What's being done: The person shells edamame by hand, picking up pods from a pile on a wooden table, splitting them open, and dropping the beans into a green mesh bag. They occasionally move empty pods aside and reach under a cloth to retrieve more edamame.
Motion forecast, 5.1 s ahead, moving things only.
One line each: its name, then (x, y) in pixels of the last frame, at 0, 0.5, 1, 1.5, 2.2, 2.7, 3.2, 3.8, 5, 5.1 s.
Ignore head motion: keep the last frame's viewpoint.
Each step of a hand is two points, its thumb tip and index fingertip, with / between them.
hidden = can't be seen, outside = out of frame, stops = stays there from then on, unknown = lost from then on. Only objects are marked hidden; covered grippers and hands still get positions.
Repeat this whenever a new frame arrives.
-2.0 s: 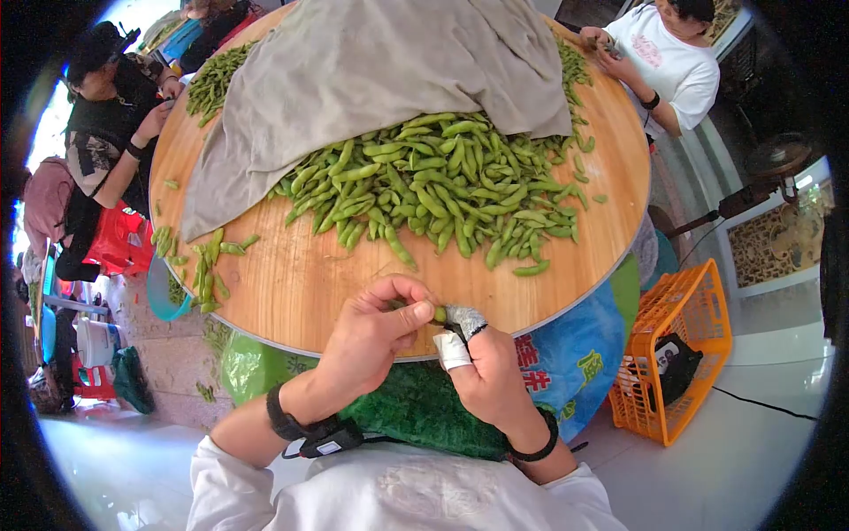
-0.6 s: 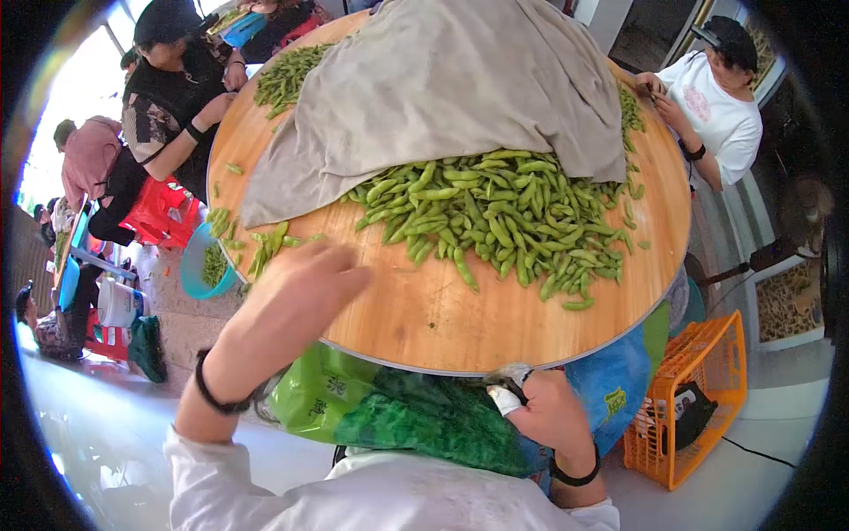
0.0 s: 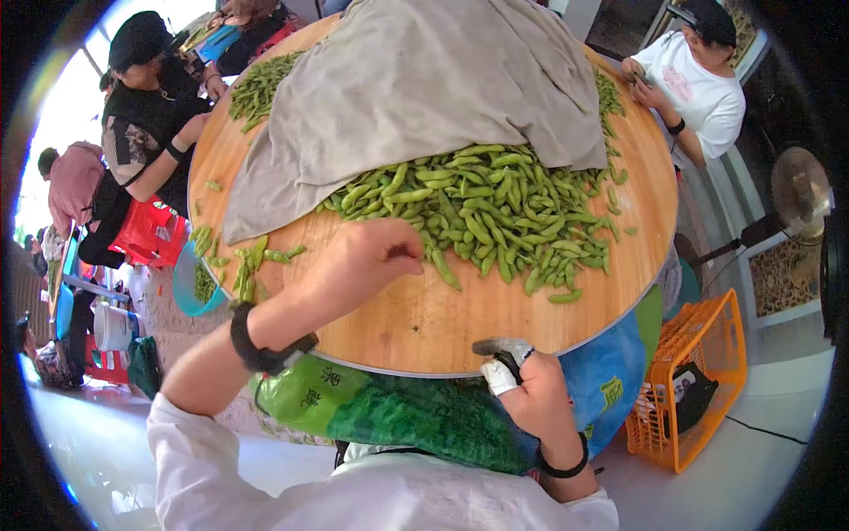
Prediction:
small black-handled knife: (507, 362) (492, 340) (496, 343) (512, 355) (524, 344) (550, 329) (533, 340) (531, 346) (505, 367) (506, 369)
edamame pod with stem: (417, 258) (475, 313) (482, 326) (485, 327) (496, 358) (517, 361) (511, 365) (512, 371) hidden hidden
left hand: (414, 269)/(411, 260) (468, 292)/(460, 290) (477, 316)/(470, 309) (493, 345)/(487, 331) (489, 368)/(492, 337) (504, 376)/(504, 354) (493, 368)/(499, 358) (486, 386)/(507, 375) (363, 265)/(367, 248) (361, 262)/(365, 246)
right hand: (485, 370)/(482, 353) (478, 347)/(482, 347) (480, 350)/(485, 352) (497, 350)/(497, 349) (508, 353)/(502, 352) (536, 337)/(526, 343) (512, 349)/(507, 353) (523, 352)/(516, 365) (492, 377)/(483, 368) (493, 382)/(484, 370)

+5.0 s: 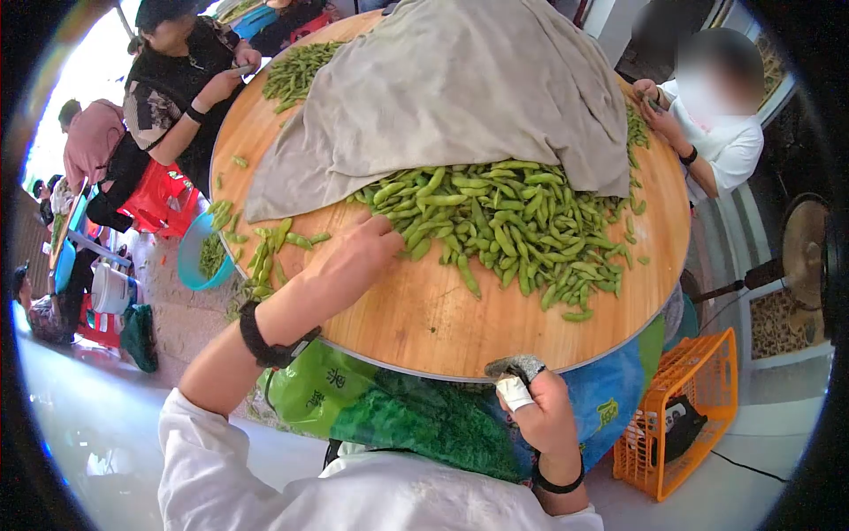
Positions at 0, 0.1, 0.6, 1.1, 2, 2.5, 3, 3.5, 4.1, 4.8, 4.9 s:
small black-handled knife: (517, 376) (519, 378) (510, 361) (513, 361) (522, 374) (549, 362) (549, 353) (548, 353) (558, 350) (553, 352) (550, 354)
green edamame pod: (395, 252) (398, 251) (489, 331) (498, 336) (499, 345) (511, 358) (517, 382) (509, 371) (511, 364) (510, 351) (510, 350)
left hand: (389, 261)/(396, 245) (386, 258)/(393, 243) (485, 320)/(483, 314) (493, 329)/(492, 320) (511, 358)/(512, 338) (497, 361)/(507, 338) (507, 382)/(513, 372) (506, 375)/(513, 364) (496, 376)/(501, 356) (509, 361)/(512, 341) (506, 360)/(510, 333)
right hand: (504, 385)/(496, 375) (505, 389)/(497, 377) (495, 369)/(490, 360) (499, 368)/(501, 361) (508, 375)/(511, 365) (525, 359)/(533, 350) (532, 364)/(528, 368) (524, 358)/(524, 361) (538, 357)/(538, 359) (528, 360)/(529, 352) (522, 360)/(526, 349)

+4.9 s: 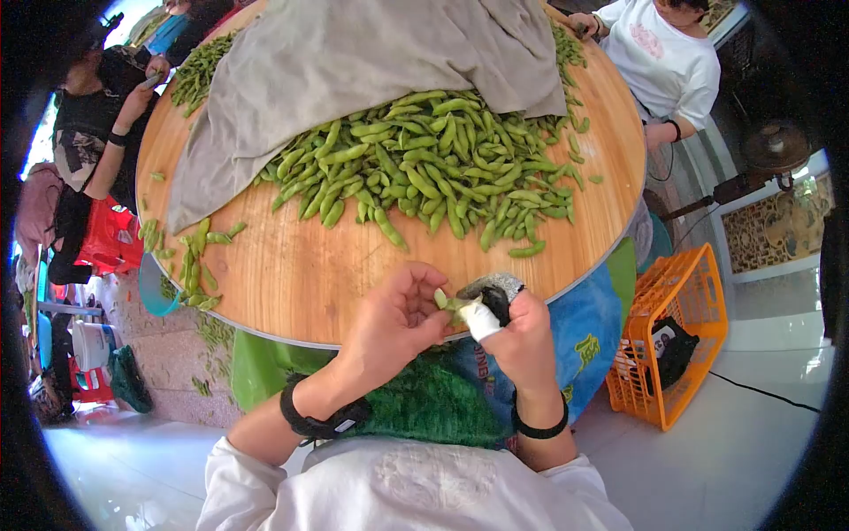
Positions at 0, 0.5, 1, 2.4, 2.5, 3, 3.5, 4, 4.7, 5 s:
small black-handled knife: (495, 301) (491, 306) (500, 302) (446, 335) (448, 338) (432, 320) (441, 316) (450, 321) (472, 315) (485, 312)
green edamame pod: (450, 304) (459, 328) (463, 319) hidden hidden hidden hidden hidden hidden hidden
green edamame pod: hidden hidden hidden hidden (318, 198) (404, 295) (419, 299) (425, 313) (442, 295) (450, 313)
left hand: (446, 316)/(444, 285) (452, 336)/(452, 314) (445, 342)/(469, 327) (318, 230)/(322, 213) (322, 229)/(328, 213) (399, 307)/(402, 293) (409, 286)/(413, 275) (412, 302)/(417, 295) (433, 306)/(437, 279) (430, 317)/(435, 301)
right hand: (464, 313)/(465, 300) (467, 312)/(470, 325) (480, 306)/(478, 321) (435, 346)/(420, 336) (434, 348)/(420, 328) (421, 333)/(422, 305) (427, 336)/(431, 340) (436, 331)/(437, 331) (447, 329)/(449, 315) (454, 322)/(460, 309)

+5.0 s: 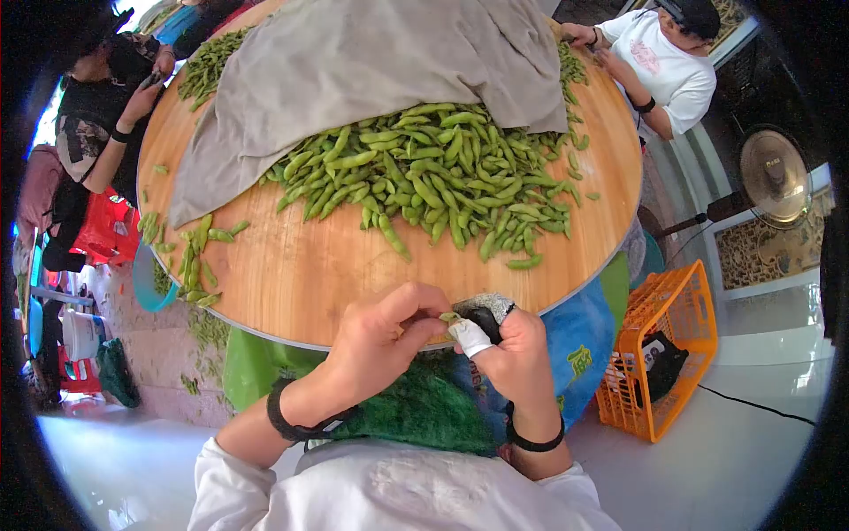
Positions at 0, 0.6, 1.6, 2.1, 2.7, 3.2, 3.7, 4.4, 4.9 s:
small black-handled knife: (484, 320) (495, 309) (486, 313) (490, 314) (518, 305) (502, 334) (465, 334) (462, 341) (461, 340)
green edamame pod: (451, 320) (464, 336) (448, 330) (457, 337) (487, 336) (463, 346) hidden hidden hidden
green edamame pod: hidden hidden hidden hidden hidden hidden hidden (295, 228) (398, 292)
left hand: (431, 324)/(437, 308) (447, 335)/(458, 319) (432, 316)/(447, 304) (450, 326)/(444, 309) (453, 372)/(465, 360) (446, 373)/(447, 338) (179, 267)/(184, 247) (285, 236)/(278, 233) (364, 270)/(362, 281)
right hand: (455, 329)/(460, 316) (473, 319)/(473, 324) (463, 326)/(462, 319) (468, 318)/(466, 316) (498, 312)/(492, 320) (466, 341)/(471, 340) (436, 343)/(441, 321) (429, 348)/(437, 319) (431, 339)/(443, 294)

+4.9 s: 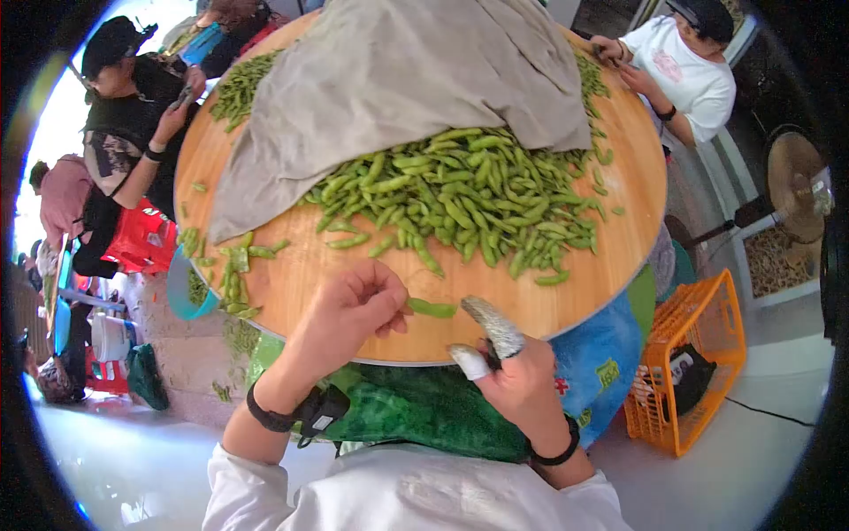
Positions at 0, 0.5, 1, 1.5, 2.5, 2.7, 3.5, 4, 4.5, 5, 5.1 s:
small black-handled knife: (490, 353) (490, 357) (474, 360) (479, 365) (516, 369) (520, 361) (524, 355) (547, 348) (538, 359) (520, 368) (513, 367)
green edamame pod: (431, 308) (464, 341) (449, 331) (456, 354) (490, 356) (492, 343) (506, 395) (514, 374) (338, 329) hidden hidden
green edamame pod: (349, 242) (349, 242) (349, 242) (349, 242) (349, 242) (349, 242) (349, 242) (349, 242) (349, 242) (345, 249) (370, 267)
left hand: (400, 288)/(398, 298) (450, 339)/(453, 328) (440, 327)/(443, 314) (446, 355)/(443, 344) (480, 366)/(489, 351) (479, 358)/(491, 347) (478, 384)/(498, 377) (486, 401)/(486, 379) (314, 331)/(321, 317) (335, 257)/(336, 243) (355, 275)/(361, 262)
right hand: (462, 352)/(473, 310) (462, 359)/(472, 339) (462, 373)/(460, 385) (465, 373)/(459, 370) (516, 371)/(509, 379) (512, 366)/(505, 373) (514, 367)/(503, 370) (528, 358)/(526, 361) (515, 371)/(509, 369) (499, 382)/(493, 370) (490, 360)/(493, 336)

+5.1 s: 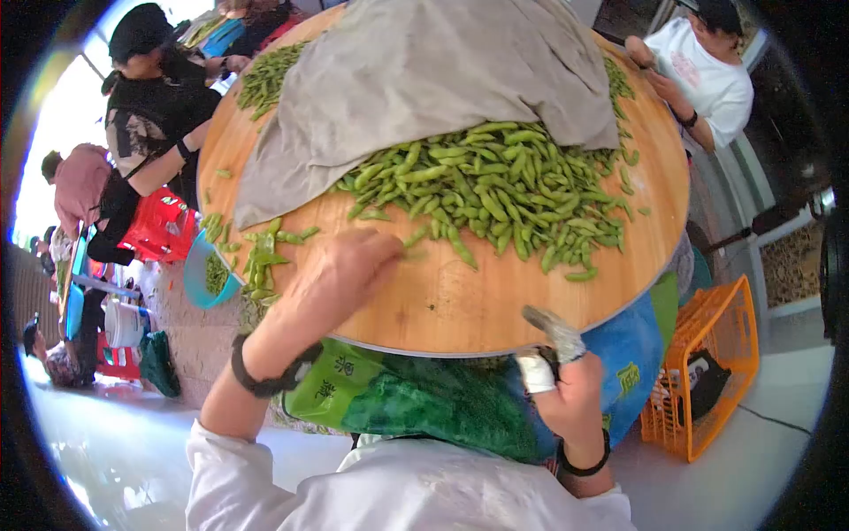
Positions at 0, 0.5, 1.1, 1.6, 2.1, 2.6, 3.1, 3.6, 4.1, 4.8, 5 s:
small black-handled knife: (548, 358) (515, 355) (511, 355) (520, 359) (536, 351) (526, 349) (536, 340) (547, 341) (550, 339) (528, 340) (519, 337)
green edamame pod: (406, 255) (487, 323) (486, 326) (490, 319) (505, 329) (514, 334) (518, 335) (528, 329) (435, 329) (298, 270) (298, 270)
long green edamame pod: (462, 248) (462, 248) (462, 248) (462, 248) (462, 248) (462, 248) (462, 248) (462, 248) (462, 248) (470, 262) (484, 290)
left hand: (390, 263)/(397, 249) (487, 320)/(494, 303) (485, 331)/(487, 312) (511, 343)/(503, 321) (503, 339)/(504, 317) (499, 348)/(518, 313) (492, 335)/(509, 318) (503, 337)/(523, 336) (415, 327)/(441, 324) (451, 271)/(472, 254) (483, 279)/(482, 274)
right hand: (526, 351)/(529, 327) (498, 368)/(495, 354) (497, 365)/(496, 350) (505, 358)/(507, 347) (523, 353)/(523, 333) (518, 361)/(525, 354) (522, 352)/(522, 351) (534, 342)/(540, 346) (533, 345)/(528, 329) (516, 349)/(515, 327) (505, 346)/(509, 330)

